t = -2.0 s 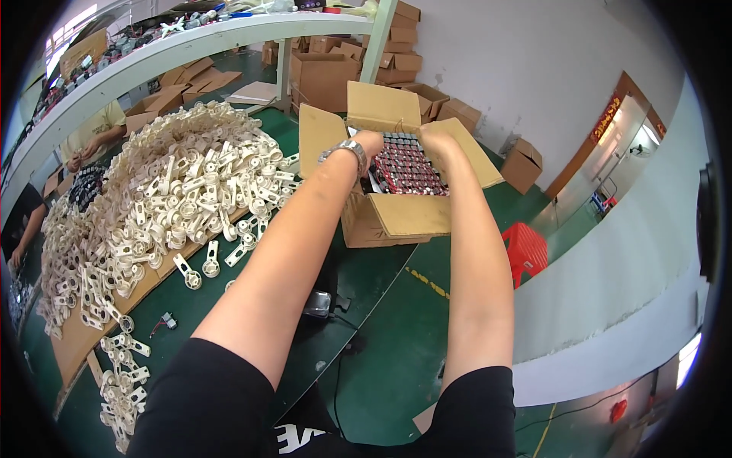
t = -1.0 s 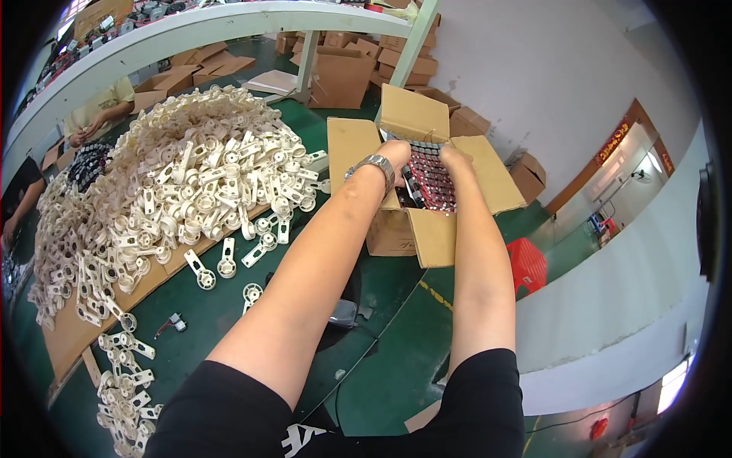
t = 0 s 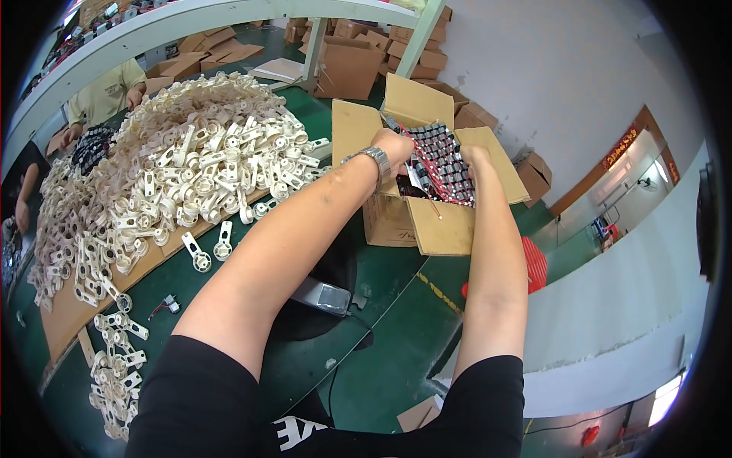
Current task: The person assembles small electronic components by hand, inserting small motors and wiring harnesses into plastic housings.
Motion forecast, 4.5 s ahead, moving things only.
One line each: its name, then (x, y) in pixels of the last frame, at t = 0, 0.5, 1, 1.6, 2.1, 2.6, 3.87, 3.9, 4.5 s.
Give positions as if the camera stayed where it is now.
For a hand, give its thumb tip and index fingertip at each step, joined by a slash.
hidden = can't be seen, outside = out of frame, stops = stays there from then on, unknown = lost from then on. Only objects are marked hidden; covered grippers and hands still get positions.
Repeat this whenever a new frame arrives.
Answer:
batch of small wired motors: (439, 164) (436, 168) (426, 148) (400, 120) (231, 254) (224, 312) (204, 339) (206, 340) (193, 338)
white paper sheet: hidden hidden hidden (361, 137) (213, 300) (218, 313) (209, 251) (224, 256) (490, 416)
left hand: (407, 145)/(407, 146) (402, 146)/(402, 149) (392, 133)/(397, 134) (340, 98)/(350, 97) (174, 280)/(185, 257) (198, 343)/(198, 323) (189, 374)/(187, 346) (188, 376)/(188, 346) (149, 357)/(147, 331)
right hand: (459, 152)/(459, 158) (451, 165)/(453, 169) (455, 130)/(459, 136) (415, 96)/(412, 98) (262, 208)/(266, 209) (251, 274)/(253, 266) (229, 191)/(237, 178) (252, 172)/(262, 158) (503, 441)/(502, 442)

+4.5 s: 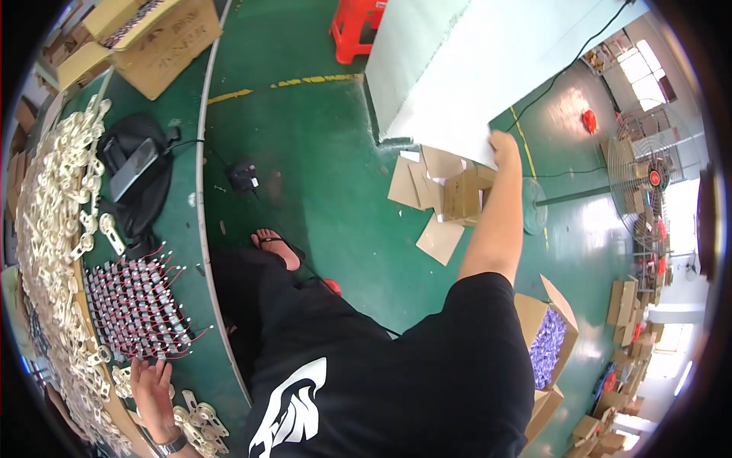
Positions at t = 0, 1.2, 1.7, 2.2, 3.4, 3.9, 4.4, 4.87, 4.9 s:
small heap of white plastic housings: (194, 421) (194, 421) (194, 421) (173, 413) (174, 434) stops
white housing with fitted motor: (99, 362) (99, 362) (99, 362) (99, 362) (53, 364) hidden hidden hidden hidden
white housing with fitted motor: hidden hidden hidden hidden (104, 380) (101, 371) (79, 410) hidden hidden
left hand: (145, 367)/(137, 354) (137, 405)/(128, 390) (188, 454)/(171, 448) (211, 407)/(192, 405) (205, 424)/(188, 423) stops
right hand: (489, 137)/(491, 140) (428, 104)/(427, 94) (140, 355)/(131, 362) (145, 375)/(128, 375) (62, 372)/(52, 356) (106, 363)/(98, 359) (71, 403)/(68, 384) (100, 348)/(92, 335) (99, 348)/(92, 335)

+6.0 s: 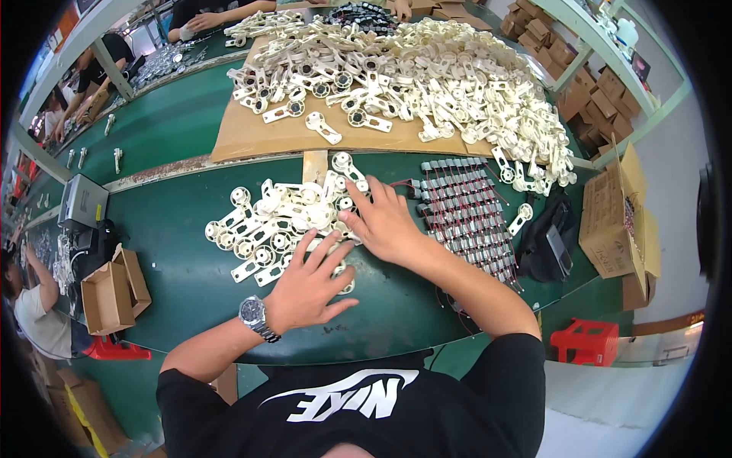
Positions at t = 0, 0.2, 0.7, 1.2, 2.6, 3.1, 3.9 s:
small heap of white plastic housings: (286, 223) (272, 221) (238, 207) (222, 214) stops
white plastic housing: hidden hidden (316, 219) (323, 222) (327, 214) (290, 191) (276, 182)
small motor with red wires: (414, 187) (414, 187) (414, 187) (414, 187) (411, 200) (332, 165) (321, 177)
left hand: (353, 301)/(350, 273) (307, 287)/(303, 273) (238, 256)/(234, 254) (312, 233)/(311, 218) (324, 231)/(320, 220) (277, 198)/(287, 193) (252, 192)/(263, 183)
right hand: (343, 218)/(350, 183) (324, 253)/(331, 213) (327, 247)/(321, 212) (443, 234)/(439, 220) (414, 219)/(409, 199) (341, 159)/(330, 163) (335, 193)/(322, 177)

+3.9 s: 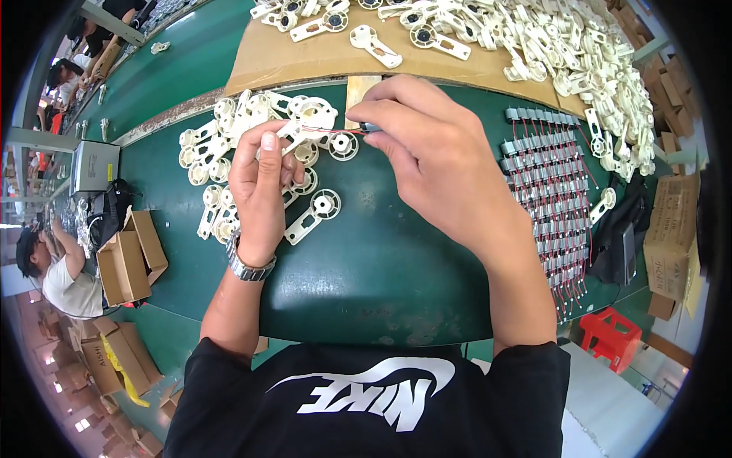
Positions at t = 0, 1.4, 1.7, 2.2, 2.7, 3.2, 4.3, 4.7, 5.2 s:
white plastic housing: (302, 124) (324, 154) (314, 153) (329, 152) (345, 159) (341, 161) hidden hidden hidden
small motor with red wires: (369, 126) (341, 152) (332, 150) (334, 154) (342, 160) (338, 161) hidden hidden hidden
small motor with red wires: hidden (490, 182) (490, 182) (490, 182) (490, 182) (490, 182) (490, 182) (498, 180) (514, 150)
left hand: (268, 139)/(286, 123) (331, 164)/(313, 122) (320, 154)/(301, 114) (326, 154)/(313, 114) (333, 167)/(325, 122) (325, 159)/(324, 128) (274, 148)/(259, 144) (273, 160)/(261, 157) (300, 133)/(304, 148)
right hand: (391, 144)/(370, 121) (368, 160)/(354, 138) (368, 157)/(355, 135) (364, 159)/(362, 131) (377, 154)/(360, 141) (362, 151)/(352, 144) (439, 10)/outside (504, 191)/(508, 171) (518, 163)/(523, 147)

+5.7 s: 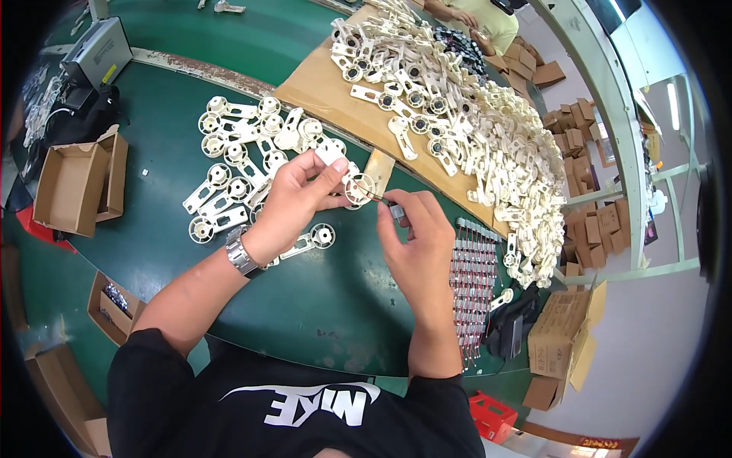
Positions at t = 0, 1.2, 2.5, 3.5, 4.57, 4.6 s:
white plastic housing: (347, 175) (352, 182) (353, 185) (360, 187) hidden hidden
small motor with red wires: (396, 212) (368, 200) (370, 199) (374, 200) hidden hidden
left hand: (339, 164)/(344, 171) (354, 189)/(347, 191) (350, 184)/(353, 179) (363, 199)/(363, 189) (330, 213)/(325, 191) (329, 213)/(324, 192)
right hand: (383, 212)/(388, 197) (365, 206)/(380, 192) (361, 205)/(360, 181) (372, 197)/(365, 184) (444, 269)/(449, 258) (443, 269)/(449, 258)

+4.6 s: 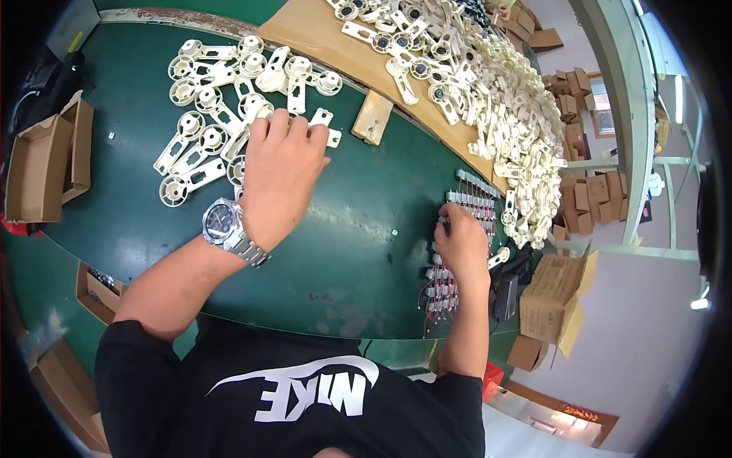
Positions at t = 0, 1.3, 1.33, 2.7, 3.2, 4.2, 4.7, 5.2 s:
white plastic housing: (321, 136) (341, 115) (344, 116) (322, 107) (321, 108) (335, 119) (352, 119) (420, 62)
small motor with red wires: (444, 221) (398, 130) (400, 129) (365, 136) (353, 131) (350, 134) (368, 136) (427, 78)
left hand: (320, 162)/(314, 138) (337, 124)/(347, 108) (338, 126)/(348, 109) (333, 134)/(338, 104) (327, 132)/(337, 101) (317, 105)/(321, 104) (331, 113)/(336, 118) (334, 154)/(343, 130)
right hand: (441, 225)/(447, 214) (383, 130)/(386, 121) (384, 129)/(388, 120) (364, 152)/(372, 134) (349, 143)/(365, 121) (355, 127)/(329, 124) (365, 140)/(352, 133) (423, 75)/(416, 71)

